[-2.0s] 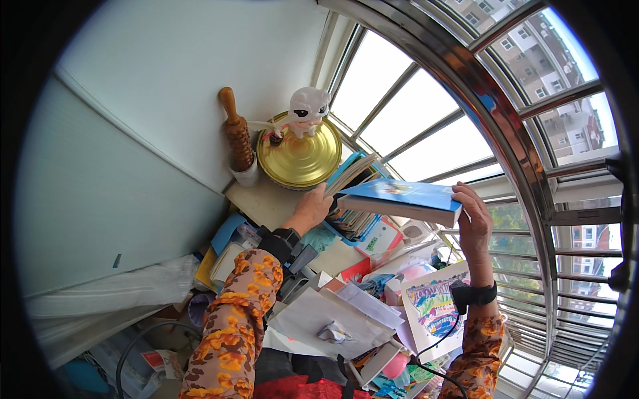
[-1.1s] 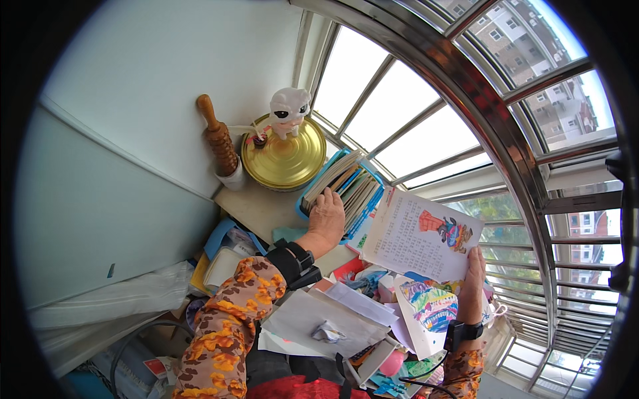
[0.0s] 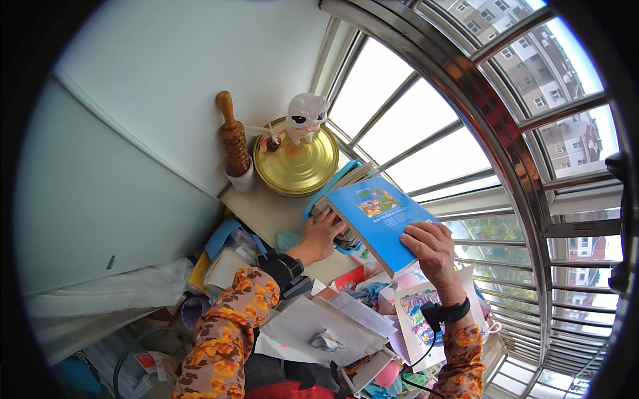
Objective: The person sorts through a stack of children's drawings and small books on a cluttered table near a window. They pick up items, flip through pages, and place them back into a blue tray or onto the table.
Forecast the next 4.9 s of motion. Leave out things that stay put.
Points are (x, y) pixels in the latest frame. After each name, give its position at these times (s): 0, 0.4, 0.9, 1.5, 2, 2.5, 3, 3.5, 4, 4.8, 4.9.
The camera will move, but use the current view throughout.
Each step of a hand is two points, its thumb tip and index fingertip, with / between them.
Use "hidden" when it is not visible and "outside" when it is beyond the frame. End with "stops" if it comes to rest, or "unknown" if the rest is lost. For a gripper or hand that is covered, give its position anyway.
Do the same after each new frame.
blue-covered children's book: (383, 221) (389, 217) (370, 212) (346, 205) (345, 205) (348, 201) stops
left hand: (327, 238)/(345, 222) (321, 241)/(348, 223) (324, 244)/(346, 227) (325, 251)/(342, 226) (325, 199)/(321, 188) (328, 206)/(321, 202) (326, 203)/(319, 200) (323, 205)/(315, 193) (329, 208)/(322, 186) (323, 205)/(317, 182) (323, 205)/(318, 181)
right hand: (412, 244)/(405, 237) (418, 239)/(408, 230) (390, 222)/(382, 217) (351, 200)/(347, 200) (361, 198)/(356, 190) (362, 189)/(363, 185) (351, 202)/(347, 197) (343, 214)/(347, 193) (348, 200)/(372, 187) (379, 238)/(383, 235) (376, 239)/(380, 237)

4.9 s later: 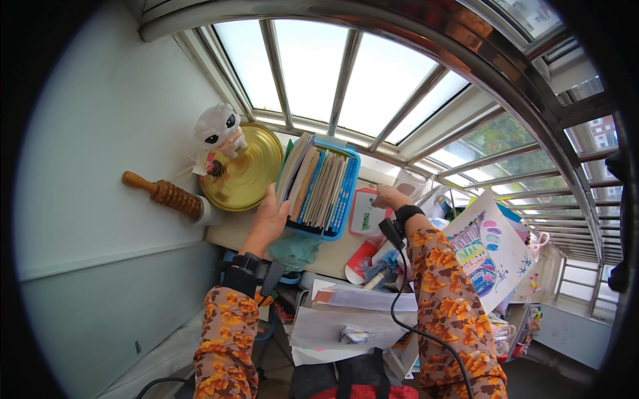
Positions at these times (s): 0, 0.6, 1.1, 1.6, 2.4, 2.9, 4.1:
pink-edged flashcards on a yellow ring: (369, 213) (372, 210) (411, 197) (385, 310) outside outside outside
left hand: (287, 202)/(272, 180) (291, 201)/(277, 180) (323, 211)/(308, 184) (365, 303)/(362, 273) (355, 367)/(361, 354) (335, 398)/outside (332, 387)/(318, 356)
right hand: (373, 202)/(377, 197) (380, 204)/(386, 201) (435, 205)/(429, 205) (441, 274)/(425, 250) (402, 356)/(401, 327) outside (374, 375)/(378, 346)

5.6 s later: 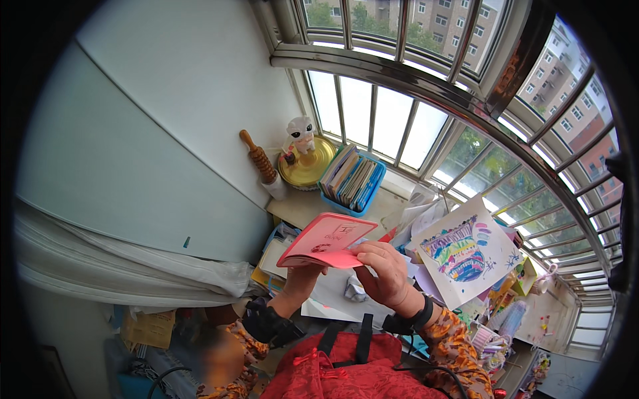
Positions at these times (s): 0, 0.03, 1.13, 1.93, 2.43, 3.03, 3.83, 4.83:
pink-edged flashcards on a yellow ring: (326, 242) (327, 241) (351, 231) (358, 230) (354, 233) (345, 245) (339, 262) (346, 252)
left hand: (326, 261)/(327, 255) (327, 261)/(328, 256) (334, 265)/(336, 257) (339, 264)/(338, 252) (330, 249)/(328, 236) (323, 250)/(322, 238) (343, 256)/(344, 249) (341, 255)/(343, 245)
right hand: (357, 262)/(360, 257) (357, 261)/(359, 255) (373, 230)/(366, 225) (376, 229)/(368, 227) (375, 230)/(369, 227) (362, 243)/(358, 237) (351, 256)/(350, 248) (351, 253)/(353, 239)

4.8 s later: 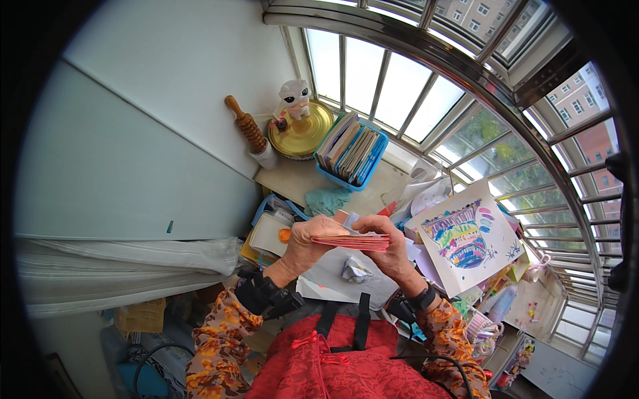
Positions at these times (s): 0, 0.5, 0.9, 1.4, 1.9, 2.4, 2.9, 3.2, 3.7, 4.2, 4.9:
pink-edged flashcards on a yellow ring: (350, 241) (343, 218) (353, 213) (380, 197) (411, 183) (407, 145) (376, 125) (373, 124) (374, 129) stops
left hand: (344, 244)/(347, 234) (337, 209)/(337, 202) (346, 202)/(345, 196) (372, 187)/(372, 184) (344, 140)/(330, 111) (350, 156)/(343, 124) (348, 156)/(343, 126) stops
right hand: (357, 242)/(359, 226) (365, 229)/(357, 221) (375, 225)/(369, 218) (384, 209)/(388, 201) (414, 193)/(417, 189) (412, 154)/(413, 150) (386, 131)/(385, 129) (383, 129)/(382, 127) (385, 130)/(382, 127) (387, 134)/(382, 134) (384, 135)/(380, 133)

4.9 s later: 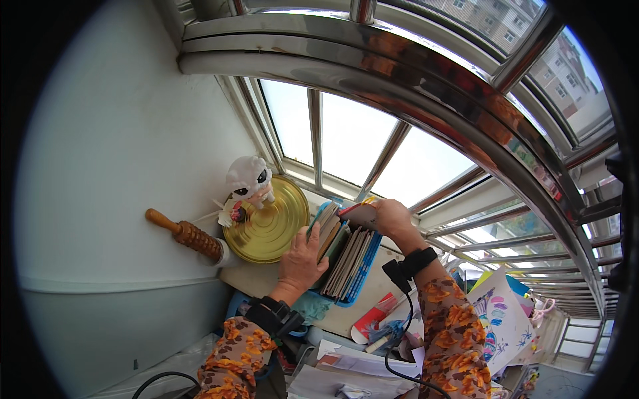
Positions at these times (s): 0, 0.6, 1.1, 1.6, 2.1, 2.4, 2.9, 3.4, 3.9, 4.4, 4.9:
pink-edged flashcards on a yellow ring: (359, 215) (353, 214) (350, 214) (360, 215) (363, 215) (409, 240) (388, 287) (397, 282) (389, 290) (407, 282) (417, 290)
left hand: (323, 257)/(316, 223) (324, 257)/(316, 221) (325, 257)/(316, 221) (326, 256)/(315, 220) (323, 255)/(313, 218) (330, 254)/(323, 215) (385, 268)/(385, 265) (370, 264)/(374, 249) (383, 279)/(382, 270) (381, 267)/(378, 258) (372, 232)/(357, 212)
right hand: (377, 220)/(372, 215) (358, 219)/(353, 217) (357, 220)/(352, 218) (373, 224)/(372, 216) (377, 216)/(373, 213) (421, 249)/(418, 242) (409, 283)/(401, 277) (411, 285)/(403, 278) (410, 288)/(401, 281) (410, 296)/(411, 283) (420, 303)/(421, 294)

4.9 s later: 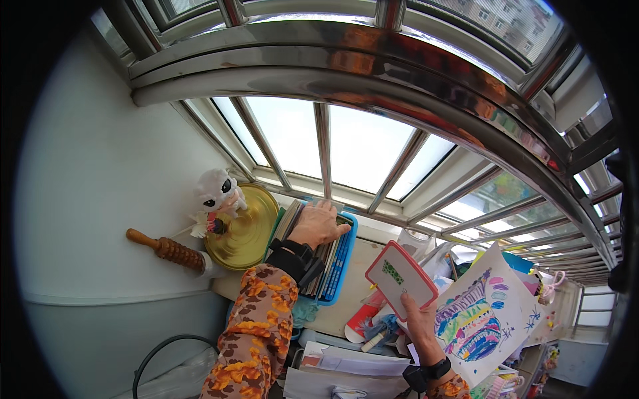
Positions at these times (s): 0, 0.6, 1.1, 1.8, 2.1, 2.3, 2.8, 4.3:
pink-edged flashcards on a yellow ring: (400, 280) (380, 226) (369, 218) (369, 222) (355, 216) (342, 214) (324, 211) (322, 206)
left hand: (347, 226)/(331, 208) (348, 231)/(324, 214) (344, 232)/(327, 217) (343, 231)/(327, 227) (343, 233)/(326, 229) (343, 231)/(331, 224) (340, 228)/(333, 225) (344, 230)/(338, 222)
right hand: (405, 294)/(407, 285) (384, 243)/(386, 231) (374, 234)/(376, 221) (374, 236)/(377, 224) (365, 227)/(365, 216) (357, 218)/(356, 215) (340, 218)/(341, 216) (342, 214)/(343, 211)

